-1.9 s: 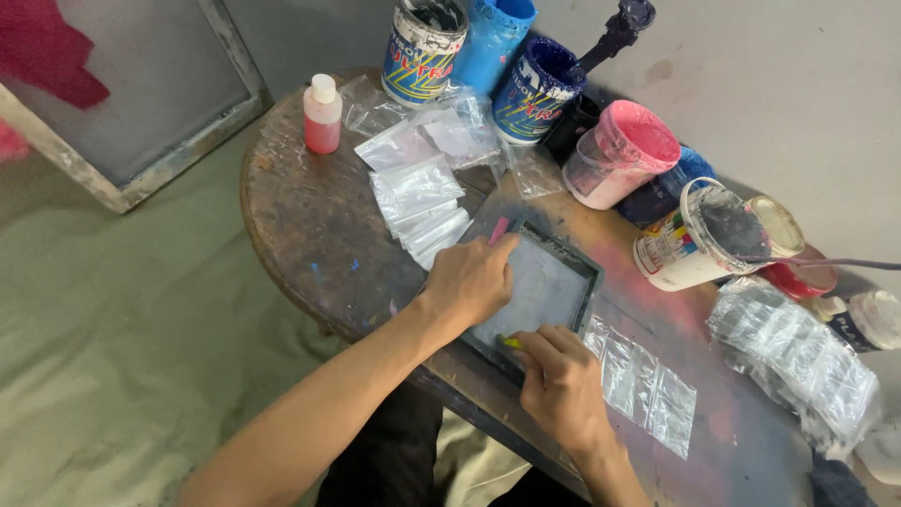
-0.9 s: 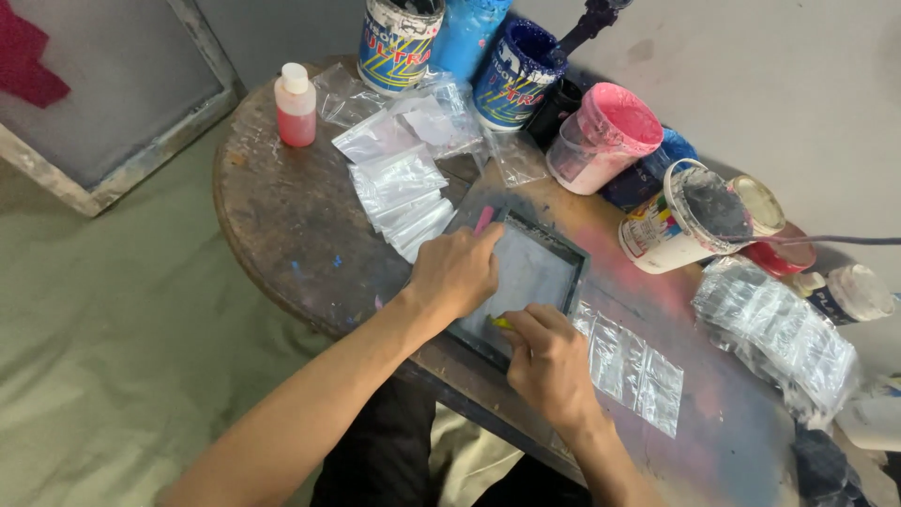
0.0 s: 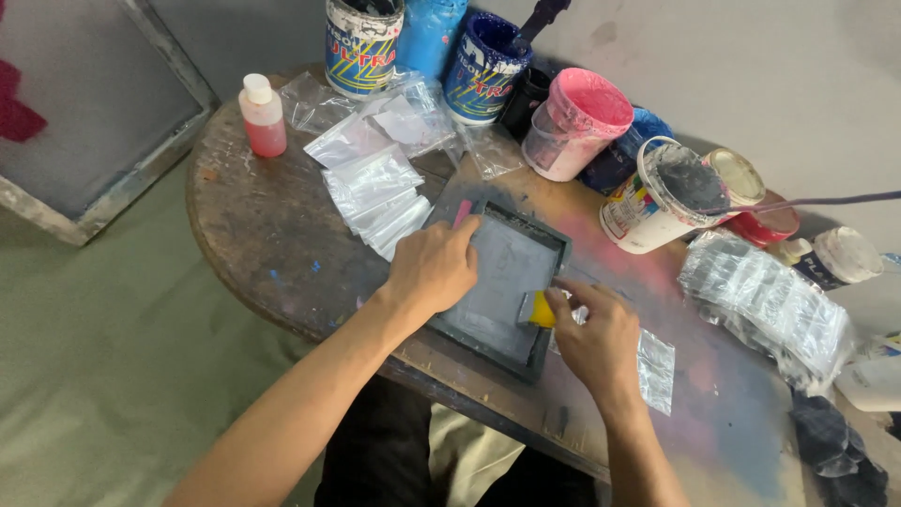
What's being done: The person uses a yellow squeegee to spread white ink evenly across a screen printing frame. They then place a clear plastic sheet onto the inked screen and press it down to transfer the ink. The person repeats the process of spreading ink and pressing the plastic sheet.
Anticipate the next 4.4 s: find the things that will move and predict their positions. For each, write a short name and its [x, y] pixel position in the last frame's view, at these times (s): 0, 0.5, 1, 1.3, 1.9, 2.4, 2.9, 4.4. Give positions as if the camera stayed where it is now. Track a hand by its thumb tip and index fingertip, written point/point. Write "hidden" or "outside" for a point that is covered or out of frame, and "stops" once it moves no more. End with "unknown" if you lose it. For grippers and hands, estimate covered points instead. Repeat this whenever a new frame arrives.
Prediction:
yellow squeegee: [538, 308] [542, 311] [542, 311] [542, 311] [546, 308] [550, 304] [672, 350] [808, 471]
small dark screen printing frame: [500, 289] [500, 287] [502, 286] [506, 283] [509, 278] [510, 273] [620, 321] [742, 441]
left hand: [463, 246]/[476, 225] [472, 253]/[462, 231] [473, 247]/[466, 232] [475, 243]/[469, 228] [474, 242]/[470, 225] [473, 242]/[468, 224] [592, 283]/[577, 278] [489, 234]/[495, 233]
right hand: [550, 290]/[557, 280] [587, 333]/[583, 304] [585, 332]/[579, 303] [586, 334]/[578, 304] [587, 332]/[580, 303] [595, 325]/[600, 306] [745, 374]/[701, 352] [713, 350]/[692, 341]

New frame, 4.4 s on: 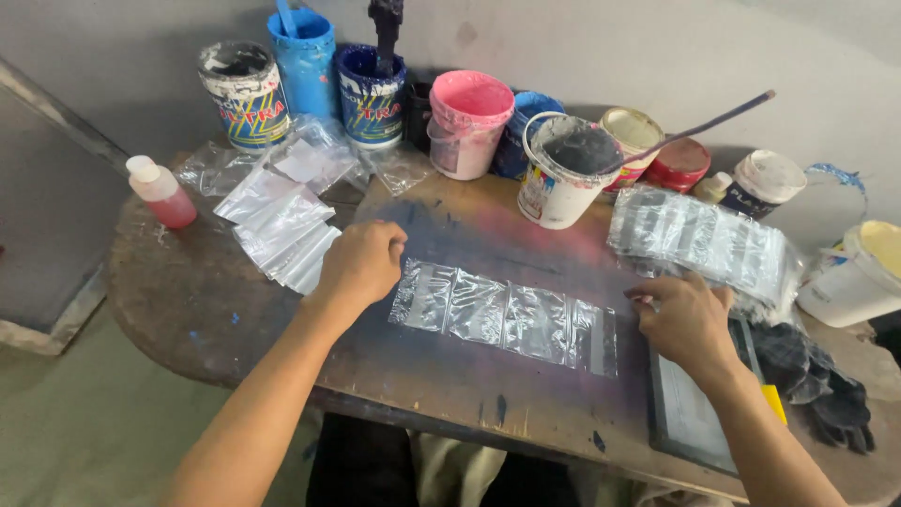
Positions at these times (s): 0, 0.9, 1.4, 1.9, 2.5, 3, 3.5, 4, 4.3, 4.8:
clear plastic bag strip with printed bars: [504, 315] [497, 313] [527, 286] [735, 257] [730, 244] [719, 243] [708, 235] stops
left hand: [393, 246]/[402, 244] [394, 255]/[398, 268] [414, 228]/[418, 235] [603, 208]/[601, 211] [636, 186]/[637, 186] [631, 185]/[631, 190] [638, 214]/[641, 204] [443, 231]/[437, 230] [329, 226]/[316, 211] [299, 225]/[302, 226]
right hand: [642, 304]/[626, 300] [615, 315]/[611, 318] [654, 297]/[651, 296] [869, 291]/[857, 297] [839, 260]/[837, 256] [816, 265]/[811, 259] [768, 259]/[766, 258] [502, 251]/[497, 244] [384, 213]/[377, 203] [353, 217]/[350, 211]

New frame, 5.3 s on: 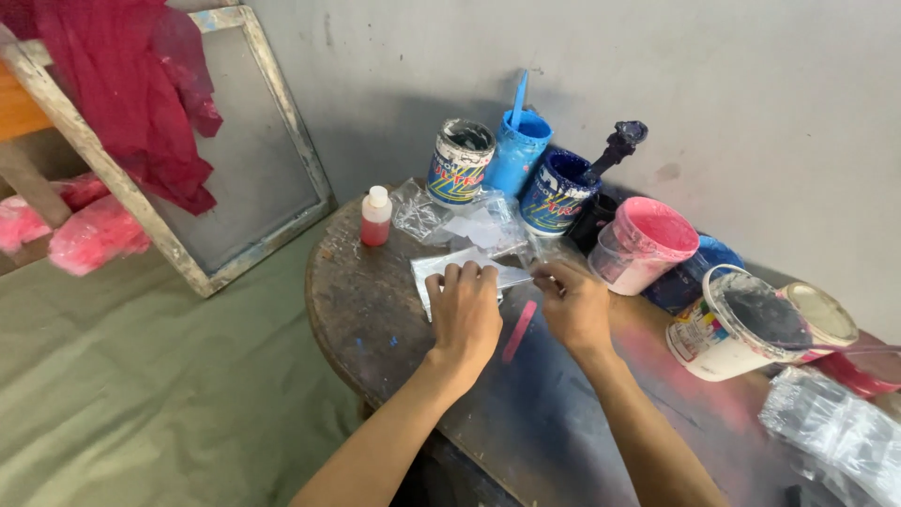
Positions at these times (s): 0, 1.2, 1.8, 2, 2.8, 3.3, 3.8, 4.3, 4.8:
clear plastic bag strip: [510, 273] [623, 355] [643, 367] [647, 354] [650, 367] [644, 404] [671, 455] [631, 435] [642, 436]
crinkled clear plastic bag strip: [504, 273] [624, 356] [641, 367] [634, 349] [548, 287] [477, 330] stops
left hand: [480, 292]/[488, 285] [599, 366]/[594, 355] [608, 374]/[601, 359] [623, 377]/[607, 357] [521, 286]/[513, 290] [535, 289]/[507, 240] [602, 385]/[610, 401] [549, 370]/[609, 330] [596, 413]/[596, 398]
right hand: [538, 280]/[535, 272] [655, 364]/[657, 358] [699, 381]/[705, 369] [698, 376]/[720, 381] [679, 396]/[669, 399] [719, 443]/[712, 440] outside outside [653, 475]/[681, 455]

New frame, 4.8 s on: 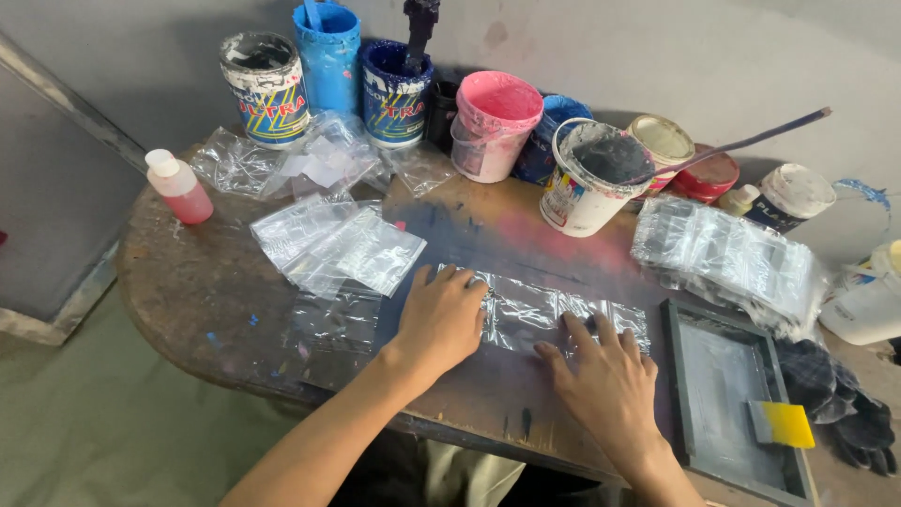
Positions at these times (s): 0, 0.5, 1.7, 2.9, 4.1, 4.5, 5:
yellow squeegee: [783, 424] [783, 424] [783, 424] [779, 418] [672, 364] stops
small dark screen printing frame: [735, 397] [735, 397] [735, 397] [746, 395] [642, 344] stops
clear plastic bag strip: [532, 313] [526, 312] [523, 320] [472, 311] stops
left hand: [481, 310]/[480, 295] [438, 281]/[414, 254] [458, 320]/[469, 282] [699, 391]/[670, 348] [585, 338]/[572, 299] stops
right hand: [542, 345]/[566, 316] [530, 345]/[555, 301] [560, 368]/[606, 327] [807, 418]/[796, 408] [696, 367]/[687, 352] [700, 360]/[698, 350] [697, 360]/[694, 350]

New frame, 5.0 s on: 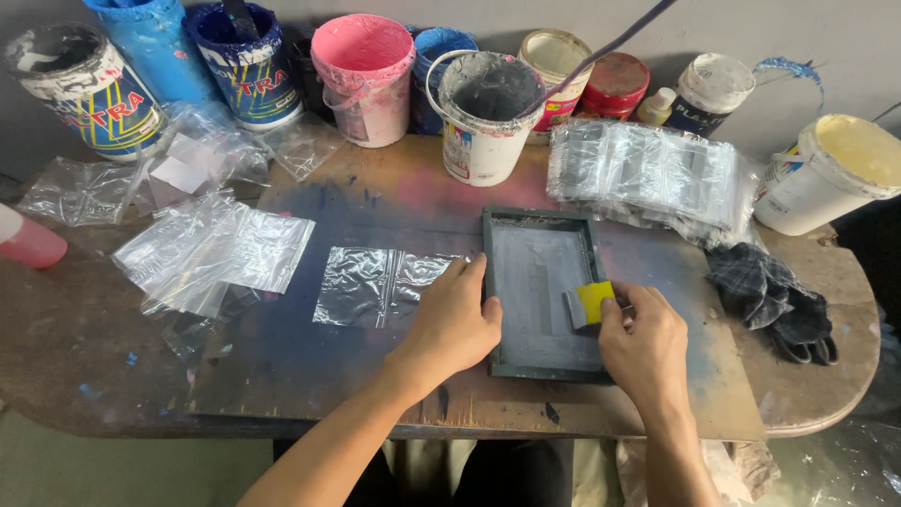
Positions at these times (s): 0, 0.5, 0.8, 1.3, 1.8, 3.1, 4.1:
yellow squeegee: [590, 303] [587, 302] [585, 303] [540, 243] [536, 254] [510, 232] [525, 344]
right hand: [613, 298]/[613, 287] [606, 302]/[613, 290] [603, 303]/[617, 300] [554, 238]/[556, 227] [554, 259]/[547, 250] [527, 225]/[520, 233] [564, 331]/[536, 341]

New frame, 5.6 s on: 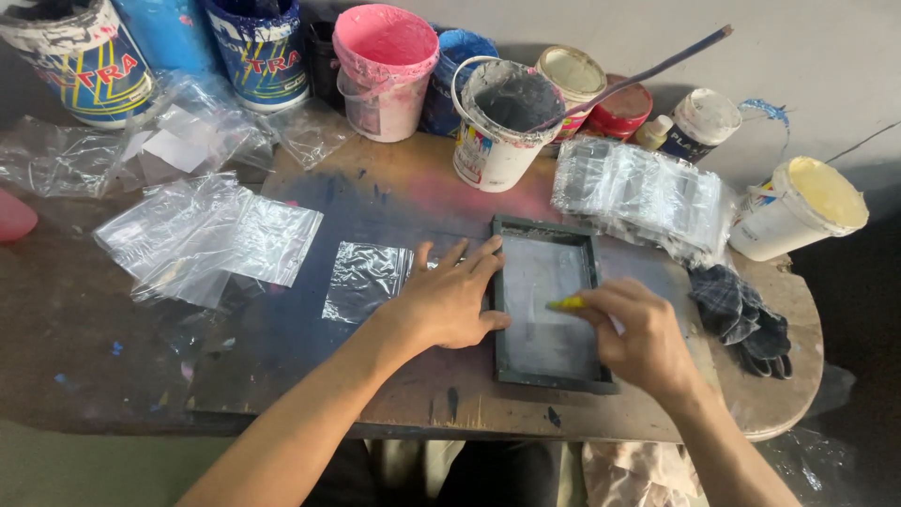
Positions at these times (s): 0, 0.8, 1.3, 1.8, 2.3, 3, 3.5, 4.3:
yellow squeegee: [566, 304] [538, 345] [554, 250] [545, 325] [560, 262] [538, 340] [553, 262] [547, 358]
right hand: [578, 308]/[575, 305] [560, 337]/[542, 345] [562, 248]/[559, 243] [562, 323]/[551, 329] [571, 261]/[570, 260] [555, 335]/[538, 341] [566, 261]/[563, 257] [570, 357]/[555, 362]

